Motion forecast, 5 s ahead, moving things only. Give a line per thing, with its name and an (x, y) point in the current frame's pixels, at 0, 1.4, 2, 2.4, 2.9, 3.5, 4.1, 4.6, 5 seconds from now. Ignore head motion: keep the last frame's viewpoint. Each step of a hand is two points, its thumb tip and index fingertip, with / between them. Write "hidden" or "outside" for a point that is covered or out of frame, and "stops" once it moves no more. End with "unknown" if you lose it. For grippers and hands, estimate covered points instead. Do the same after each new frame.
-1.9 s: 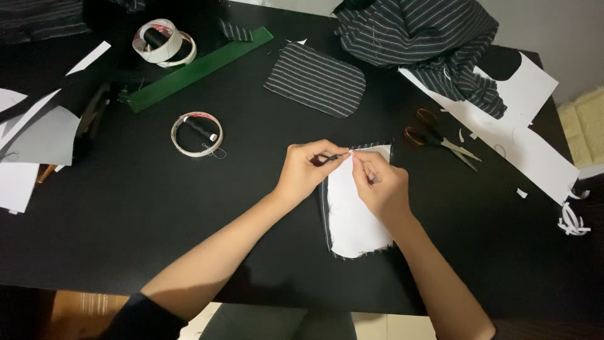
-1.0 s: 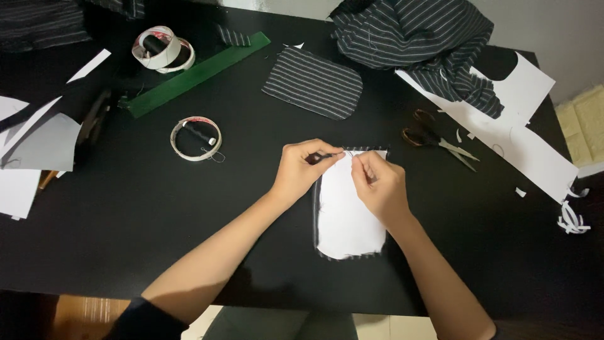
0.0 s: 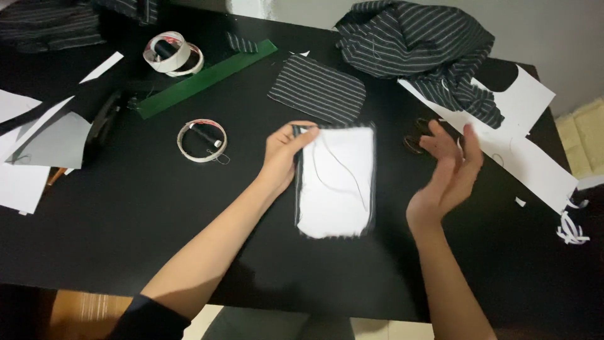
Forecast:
striped fabric piece with white backing: (334, 181) (337, 212) (337, 206) (335, 216) (335, 218) (335, 218) (333, 221) stops
left hand: (319, 130)/(317, 125) (342, 160)/(345, 161) (336, 153)/(343, 151) (350, 168)/(352, 168) (350, 163)/(352, 166) (350, 164)/(352, 166) (352, 167)/(352, 172) stops
right hand: (453, 158)/(466, 125) (541, 169)/(536, 175) (550, 167)/(546, 169) (381, 148)/(380, 144) (361, 162)/(361, 163) (361, 161)/(360, 164) (357, 167)/(359, 167) stops

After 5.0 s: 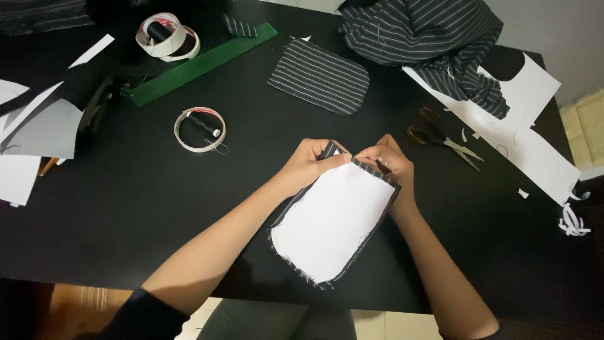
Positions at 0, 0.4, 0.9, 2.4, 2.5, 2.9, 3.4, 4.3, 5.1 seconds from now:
striped fabric piece with white backing: (332, 216) (337, 214) (339, 205) (342, 170) (344, 170) (355, 194) (356, 197) (362, 197) (363, 196)
left hand: (353, 158)/(353, 163) (356, 165)/(355, 164) (349, 152)/(344, 155) (321, 124)/(317, 122) (323, 126)/(322, 123) (342, 144)/(341, 136) (345, 150)/(344, 142) (347, 160)/(355, 151) (350, 152)/(354, 148)
right hand: (359, 160)/(358, 159) (359, 154)/(361, 156) (391, 147)/(382, 145) (579, 152)/(568, 154) (549, 143)/(550, 137) (358, 153)/(359, 144) (359, 155)/(355, 150) (363, 155)/(358, 156) (360, 155)/(359, 169)

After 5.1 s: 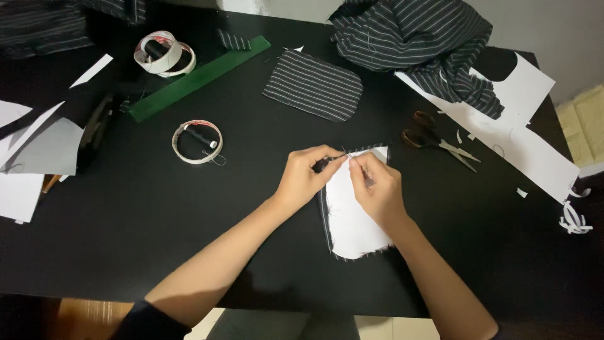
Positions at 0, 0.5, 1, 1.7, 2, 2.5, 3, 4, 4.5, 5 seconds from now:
striped fabric piece with white backing: (358, 202) (317, 152) (339, 184) (342, 220) (339, 204) (332, 192) (332, 216) (331, 219) (323, 222) (321, 222)
sewing needle with black thread: (348, 157) hidden hidden hidden hidden hidden hidden (352, 168) (349, 173) (344, 174)
left hand: (344, 159)/(347, 154) (282, 115)/(283, 114) (320, 134)/(320, 130) (347, 168)/(347, 165) (340, 152)/(341, 146) (320, 138)/(322, 138) (342, 163)/(346, 163) (345, 167)/(350, 166) (347, 172)/(351, 170) (345, 172)/(349, 170)
right hand: (354, 162)/(353, 175) (370, 162)/(347, 161) (427, 130)/(409, 121) (399, 142)/(383, 150) (465, 130)/(459, 134) (556, 164)/(561, 162) (381, 147)/(384, 147) (360, 161)/(359, 164) (355, 165)/(356, 169) (351, 167)/(349, 173)

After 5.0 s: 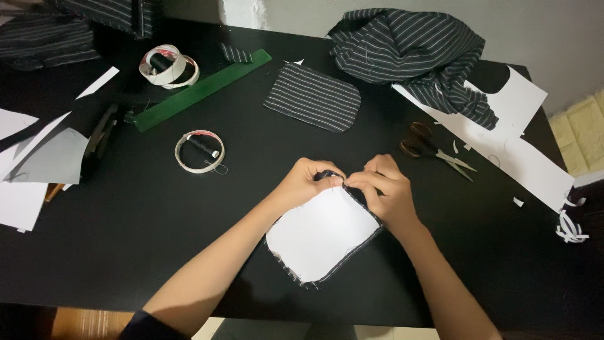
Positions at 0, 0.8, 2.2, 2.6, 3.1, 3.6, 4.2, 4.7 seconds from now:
striped fabric piece with white backing: (322, 231) (324, 229) (331, 183) (346, 201) (352, 213) (351, 212) (359, 212) (360, 211)
sewing needle with black thread: (344, 183) (350, 181) hidden hidden (346, 163) stops
left hand: (345, 182)/(349, 179) (349, 186)/(342, 191) (306, 137)/(308, 139) (328, 156)/(325, 149) (341, 164)/(341, 156) (340, 164)/(341, 156) (340, 172)/(346, 164) (340, 170)/(342, 162)
right hand: (351, 177)/(349, 182) (353, 179)/(353, 182) (552, 155)/(550, 160) (360, 163)/(356, 164) (355, 170)/(349, 165) (356, 171)/(349, 164) (356, 173)/(349, 169) (349, 171)/(347, 171)

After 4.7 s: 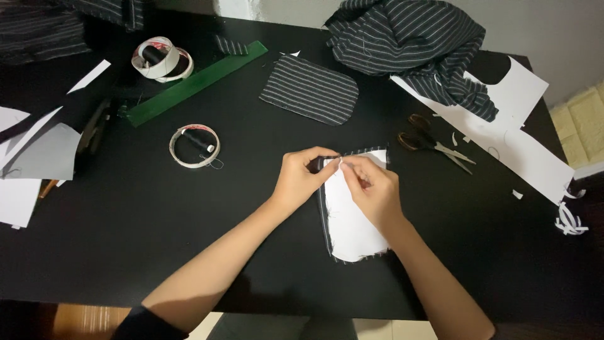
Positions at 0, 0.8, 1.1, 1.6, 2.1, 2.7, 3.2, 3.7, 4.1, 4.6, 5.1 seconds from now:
striped fabric piece with white backing: (356, 205) (353, 197) (315, 146) (333, 220) (331, 219) (331, 204) (330, 225) (329, 225) (328, 225) (328, 224) (321, 229)
sewing needle with black thread: (341, 161) hidden hidden hidden hidden hidden hidden (351, 172) (351, 172) (350, 174) (347, 177)
left hand: (335, 164)/(337, 156) (333, 158)/(337, 152) (272, 121)/(277, 118) (336, 158)/(338, 155) (337, 160)/(341, 159) (324, 148)/(331, 150) (342, 169)/(347, 172) (344, 171)/(348, 172) (344, 170)/(348, 171) (344, 172)/(348, 172) (343, 175)/(347, 177)
right hand: (345, 165)/(343, 164) (349, 163)/(344, 166) (361, 157)/(348, 154) (354, 161)/(347, 158) (440, 136)/(437, 134) (537, 169)/(529, 166) (447, 130)/(441, 129) (360, 162)/(361, 165) (358, 161)/(359, 167) (361, 160)/(358, 169) (354, 168)/(351, 172)

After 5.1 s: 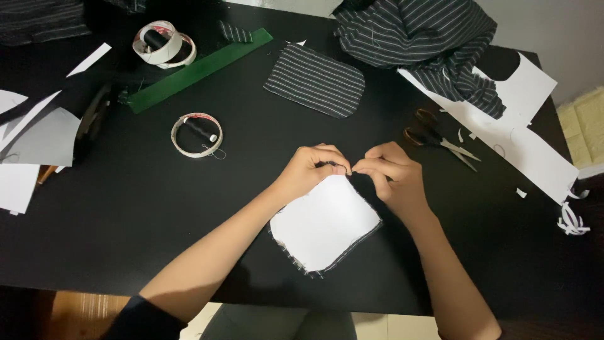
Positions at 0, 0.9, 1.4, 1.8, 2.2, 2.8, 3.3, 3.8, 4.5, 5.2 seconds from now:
striped fabric piece with white backing: (325, 223) (329, 230) (327, 234) (336, 207) (329, 208) (321, 158) (316, 156) (337, 173) (352, 203) (354, 205)
sewing needle with black thread: (352, 171) (356, 172) (355, 190) (347, 162) (346, 166) hidden hidden hidden (350, 153) (350, 152)
left hand: (348, 170)/(352, 171) (352, 180)/(356, 177) (355, 185)/(354, 180) (345, 156)/(344, 155) (342, 156)/(336, 155) (291, 114)/(285, 120) (287, 111)/(281, 126) (311, 127)/(312, 125) (341, 155)/(340, 147) (345, 155)/(345, 147)
right hand: (359, 163)/(356, 167) (359, 164)/(358, 169) (360, 177)/(363, 162) (360, 160)/(359, 154) (352, 161)/(351, 170) (481, 128)/(474, 124) (510, 145)/(514, 139) (480, 130)/(488, 120) (354, 162)/(355, 160) (356, 161)/(353, 156)

